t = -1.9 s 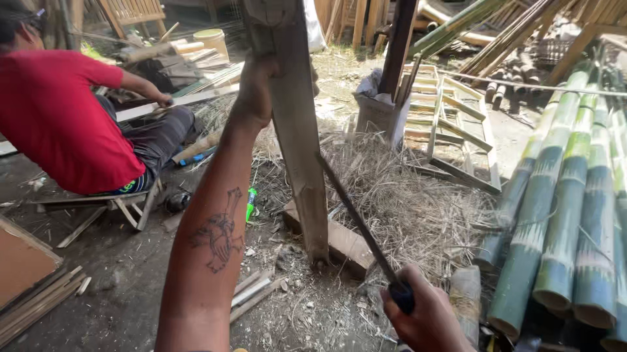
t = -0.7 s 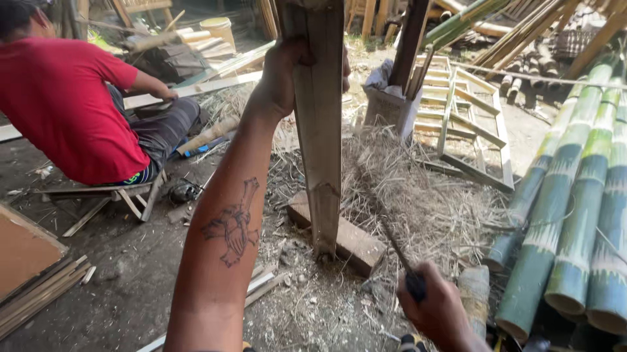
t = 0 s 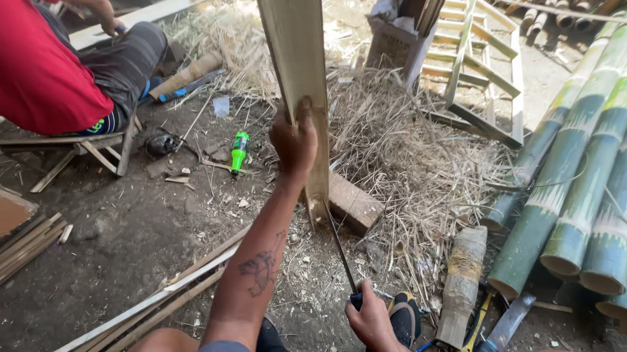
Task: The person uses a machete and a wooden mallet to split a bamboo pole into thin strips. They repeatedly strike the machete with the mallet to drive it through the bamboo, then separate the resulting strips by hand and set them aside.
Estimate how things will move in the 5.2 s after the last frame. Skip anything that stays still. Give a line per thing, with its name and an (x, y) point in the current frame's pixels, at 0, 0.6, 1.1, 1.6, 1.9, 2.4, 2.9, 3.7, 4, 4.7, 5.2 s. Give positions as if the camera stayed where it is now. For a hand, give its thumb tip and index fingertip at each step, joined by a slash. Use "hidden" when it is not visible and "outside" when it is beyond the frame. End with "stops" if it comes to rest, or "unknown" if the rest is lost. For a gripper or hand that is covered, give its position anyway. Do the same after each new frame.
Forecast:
machete with blue wrapped handle: (345, 262) (340, 273) (328, 268) (401, 230) (417, 237) (397, 234) stops
split bamboo half-pole: (304, 88) (277, 100) (274, 96) (286, 111) (305, 132) (171, 275) (99, 332) outside outside outside outside
thin bamboo strip: hidden hidden hidden hidden hidden hidden hidden hidden hidden (170, 339) (179, 290)
left hand: (303, 107)/(304, 113) (269, 100)/(263, 96) (275, 109)/(276, 107) (300, 99)/(304, 104) (294, 144)/(287, 144) (161, 302)/(169, 285) (150, 311)/(148, 312) (207, 309)/(206, 306) (208, 316)/(209, 315) (198, 297)/(198, 306) (162, 298)/(160, 300)
right hand: (347, 301)/(357, 290) (333, 307)/(344, 302) (331, 306)/(341, 297) (384, 271)/(397, 272) (396, 244)/(416, 244) (329, 217)/(319, 199) (258, 255)/(249, 243) (264, 269)/(252, 264) (262, 266)/(258, 271) (237, 244)/(234, 251) (223, 225)/(222, 226)

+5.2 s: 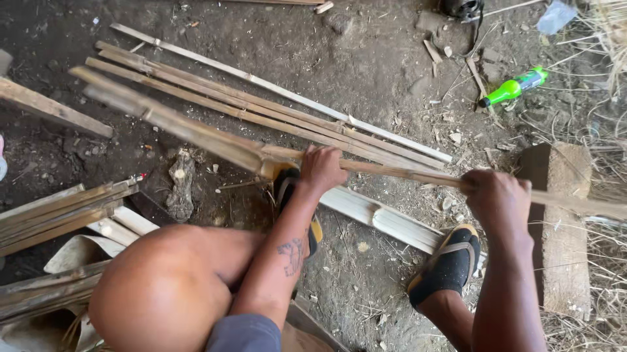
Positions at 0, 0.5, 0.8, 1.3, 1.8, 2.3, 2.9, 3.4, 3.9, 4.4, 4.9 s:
thin bamboo strip: (348, 165) (340, 163) (342, 139) (319, 100) (296, 137) (267, 117) (267, 117) (267, 117) hidden hidden hidden
thin bamboo strip: hidden hidden hidden hidden hidden hidden (306, 181) (345, 173) (302, 104) (292, 120) (278, 97)
left hand: (341, 167)/(338, 165) (333, 163)/(330, 160) (333, 129)/(325, 135) (427, 120)/(404, 124) (327, 155)/(325, 132) (350, 193)/(350, 191) (353, 199)/(347, 189) (357, 168)/(348, 177) (352, 110)/(353, 112) (335, 194)/(339, 188) (341, 204)/(341, 198)
right hand: (461, 182)/(457, 181) (467, 186)/(459, 182) (488, 170)/(489, 169) (530, 203)/(551, 195) (379, 176)/(386, 170) (421, 225)/(413, 217) (437, 205)/(432, 209) (472, 176)/(467, 179) (498, 168)/(501, 157) (386, 181)/(396, 161) (408, 230)/(410, 225)

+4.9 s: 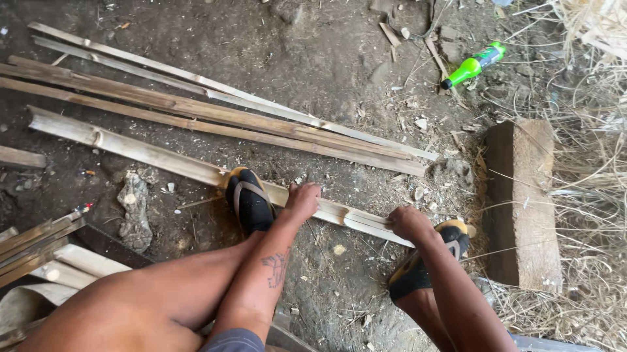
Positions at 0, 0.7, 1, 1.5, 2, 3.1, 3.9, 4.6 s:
split bamboo half-pole: (218, 177) (223, 179) (223, 179) (223, 179) (223, 179) (404, 264) (436, 267) (521, 309)
thin bamboo strip: hidden (282, 189) (299, 192) (318, 122) (297, 110) (258, 116) stops
left hand: (318, 205)/(318, 199) (327, 198)/(321, 192) (332, 199)/(323, 202) (333, 119)/(328, 126) (312, 113)/(309, 115) (483, 281)/(471, 262) (528, 180)/(509, 197) (417, 280)/(393, 262)
right hand: (389, 227)/(390, 221) (402, 199)/(409, 201) (420, 188)/(418, 188) (497, 128)/(493, 132) (425, 176)/(436, 166) (514, 275)/(518, 272) (555, 310)/(549, 310) outside

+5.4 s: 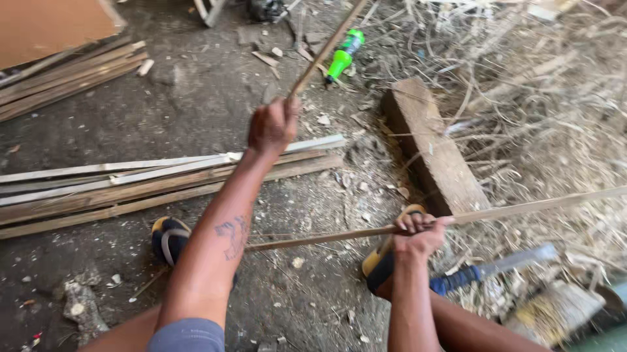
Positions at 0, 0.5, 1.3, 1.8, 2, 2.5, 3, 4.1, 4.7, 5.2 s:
machete with blue wrapped handle: (492, 268) (492, 268) (492, 268) (492, 268) (492, 268) (492, 268) (492, 268) outside outside outside
thin bamboo strip: (299, 88) (361, 158) (262, 202) (190, 200) (189, 201) (181, 217) (186, 191) hidden hidden hidden
long pale bamboo strip: (431, 223) (356, 222) (356, 209) (361, 197) (361, 197) (361, 197) (389, 195) (493, 223) stops
left hand: (303, 97)/(294, 110) (362, 156)/(350, 162) (180, 217)/(175, 213) (236, 216)/(236, 208) (243, 211)/(242, 203) (282, 222)/(286, 212) (260, 189)/(257, 184) outside/(580, 347) outside (565, 318)/(564, 311)
right hand: (455, 228)/(429, 228) (365, 206)/(361, 207) (293, 190)/(287, 188) (304, 228)/(311, 224) (385, 231)/(388, 219) (354, 220)/(352, 215) (383, 198)/(380, 191) outside outside outside

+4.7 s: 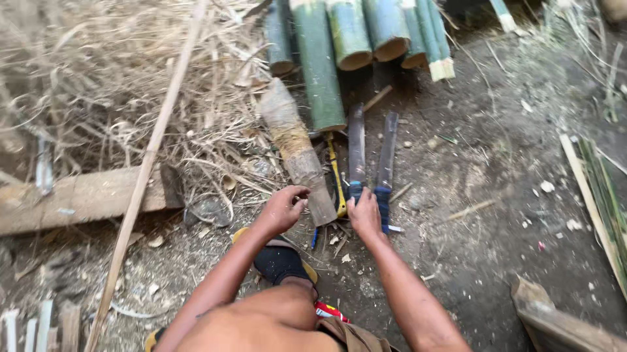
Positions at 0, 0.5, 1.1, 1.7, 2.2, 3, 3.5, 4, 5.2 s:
machete with black and teal handle: (357, 164) (308, 165) (76, 211) (131, 231) (155, 233) (118, 212) (100, 239) (100, 271) (90, 249)
long pale bamboo strip: (149, 161) (149, 161) (162, 169) (163, 141) (141, 163) (128, 154) (152, 193) (146, 187) (126, 252)
left hand: (305, 201)/(308, 190) (151, 227)/(155, 215) (81, 320)/(76, 317) (70, 275)/(74, 273) (75, 289)/(79, 281) (80, 263)/(49, 259) (110, 313)/(119, 314) (111, 337)/(124, 337) (80, 338)/(85, 329)
right hand: (354, 198)/(368, 189) (273, 225)/(287, 214) (153, 243)/(158, 217) (194, 252)/(197, 235) (212, 251)/(208, 227) (179, 239)/(185, 219) (155, 233)/(177, 221) (148, 242)/(163, 224) (143, 228)/(165, 218)

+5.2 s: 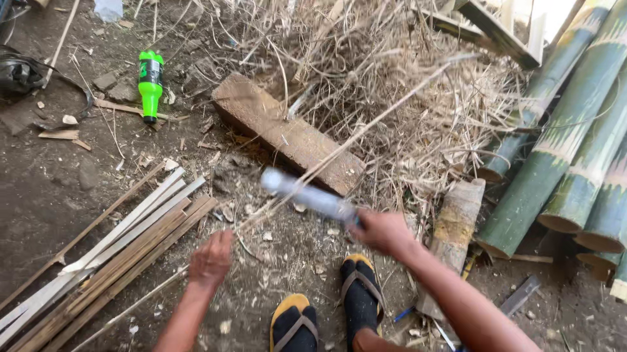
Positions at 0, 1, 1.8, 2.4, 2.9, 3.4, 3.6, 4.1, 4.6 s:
machete with black and teal handle: (313, 198) (427, 153) (321, 198) (395, 151) (395, 174) (392, 188) (354, 205) (381, 198) (430, 211)
long pale bamboo strip: (279, 200) (239, 211) (250, 224) (239, 227) (216, 202) (205, 218) stops
left hand: (217, 237)/(221, 233) (250, 218)/(239, 210) (247, 221)/(249, 222) (229, 231)/(237, 229) (230, 195)/(226, 180) (281, 224)/(275, 222) (284, 230)/(280, 228) (276, 231)/(272, 243) (283, 224)/(276, 237)
right hand: (358, 216)/(369, 219) (419, 188)/(424, 204) (353, 225)/(370, 226) (401, 193)/(417, 201) (391, 212)/(398, 218) (375, 246)/(382, 237) (364, 252)/(369, 250) (373, 249)/(380, 247) (410, 240)/(413, 244)

